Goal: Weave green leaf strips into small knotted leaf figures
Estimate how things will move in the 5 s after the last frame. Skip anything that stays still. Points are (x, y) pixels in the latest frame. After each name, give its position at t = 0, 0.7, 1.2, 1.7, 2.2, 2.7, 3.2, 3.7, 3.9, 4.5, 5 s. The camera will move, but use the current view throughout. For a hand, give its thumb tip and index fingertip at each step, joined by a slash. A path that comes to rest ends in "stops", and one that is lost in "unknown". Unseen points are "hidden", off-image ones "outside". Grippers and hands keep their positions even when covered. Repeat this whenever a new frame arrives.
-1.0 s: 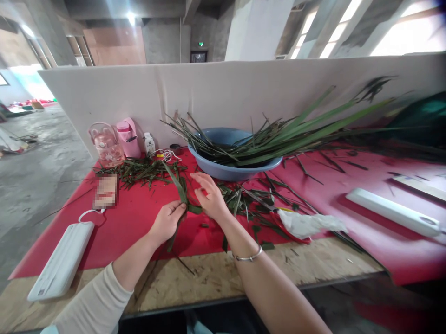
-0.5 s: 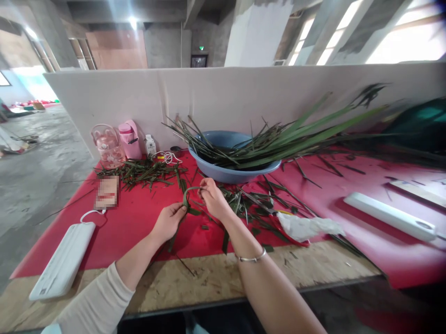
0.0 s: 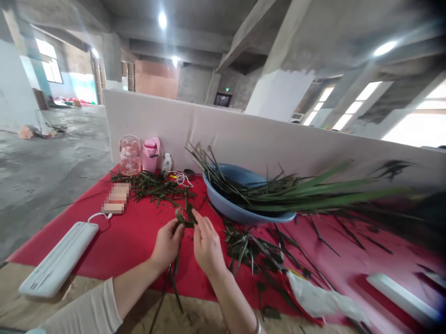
knotted green leaf figure: (185, 221) (188, 224) (188, 225) (181, 217) (181, 223) (179, 219) (180, 223) (184, 226) (183, 227) (181, 230) (185, 228)
left hand: (184, 225)/(186, 227) (191, 234)/(196, 226) (190, 235)/(195, 226) (178, 219)/(178, 208) (178, 220)/(182, 218) (179, 220)/(181, 214) (184, 222)/(184, 221) (185, 228)/(187, 226) (185, 229)/(188, 230) (183, 222)/(185, 231) (185, 226)/(190, 225)
right hand: (197, 227)/(192, 213) (192, 223)/(195, 211) (195, 221)/(193, 212) (184, 228)/(186, 217) (187, 230)/(182, 225) (185, 228)/(180, 223) (186, 230)/(179, 225) (191, 230)/(185, 228) (188, 231)/(184, 231) (186, 231)/(183, 230) (189, 230)/(186, 230)

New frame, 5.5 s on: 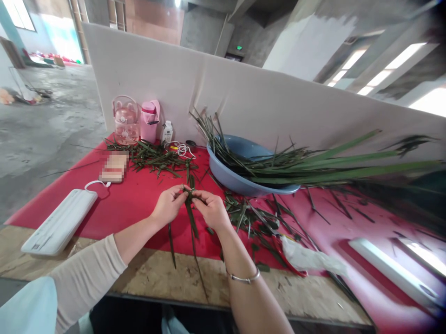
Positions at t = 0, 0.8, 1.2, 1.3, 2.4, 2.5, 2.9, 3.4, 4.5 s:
left hand: (189, 193)/(191, 191) (186, 197)/(189, 191) (188, 197)/(192, 192) (189, 197)/(192, 193) (185, 196)/(188, 198) (186, 197)/(189, 198) (184, 193)/(185, 190) (184, 189)/(179, 186) (188, 194)/(189, 194)

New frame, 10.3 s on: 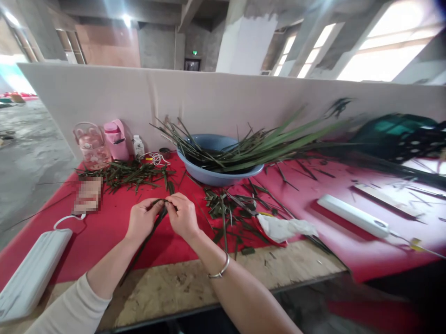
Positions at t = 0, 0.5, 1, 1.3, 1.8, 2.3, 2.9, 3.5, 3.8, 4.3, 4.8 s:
knotted green leaf figure: (163, 205) (136, 194) (139, 204) stops
narrow leaf scrap: hidden hidden (224, 214) (192, 220) (181, 215) (193, 218) hidden hidden hidden hidden hidden
left hand: (164, 202)/(165, 201) (133, 191)/(127, 188) unknown
right hand: (167, 202)/(162, 202) (211, 216)/(216, 227) (221, 219)/(224, 231) (193, 233)/(195, 244) (182, 225)/(187, 230) (198, 226)/(201, 233) (225, 196)/(219, 195) (186, 227)/(189, 236) (189, 228)/(190, 233) (246, 185)/(243, 185) (227, 170)/(221, 171)

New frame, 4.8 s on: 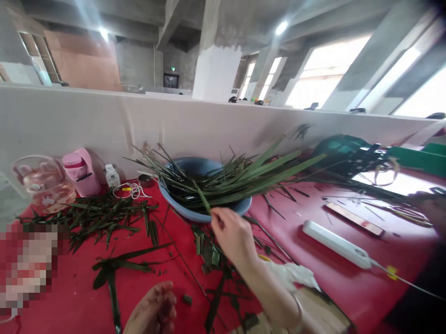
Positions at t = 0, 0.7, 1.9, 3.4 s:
tapered green leaf strip: (205, 201) (172, 293) (165, 281) (153, 282)
right hand: (214, 217)/(207, 216) (196, 324)/(193, 310) (166, 280)/(166, 284) (156, 278)/(151, 272)

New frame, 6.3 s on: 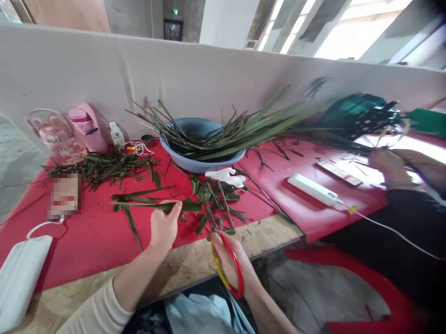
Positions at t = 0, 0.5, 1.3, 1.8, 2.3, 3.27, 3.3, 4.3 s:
tapered green leaf strip: (174, 206) (177, 217) (163, 219) (160, 215) (158, 216) (157, 216) (157, 216) (143, 189)
red and yellow scissors: (219, 243) (224, 241) (227, 213) stops
white cloth glove: (226, 176) (226, 176) (226, 176) (220, 174) (242, 182) (253, 202) (253, 202) (246, 208)
left hand: (181, 201)/(179, 205) (185, 215)/(186, 219) (168, 209)/(170, 206) (161, 207)/(161, 204) (160, 207)/(161, 204) (159, 207)/(160, 204) (159, 206)/(159, 204) (148, 191)/(147, 201)
right hand: (210, 233)/(214, 245) (216, 248)/(210, 235) (232, 221)/(225, 207) (227, 187)/(221, 181) (241, 176)/(243, 181) (251, 203)/(255, 196) (250, 203)/(255, 192) (149, 201)/(146, 204)

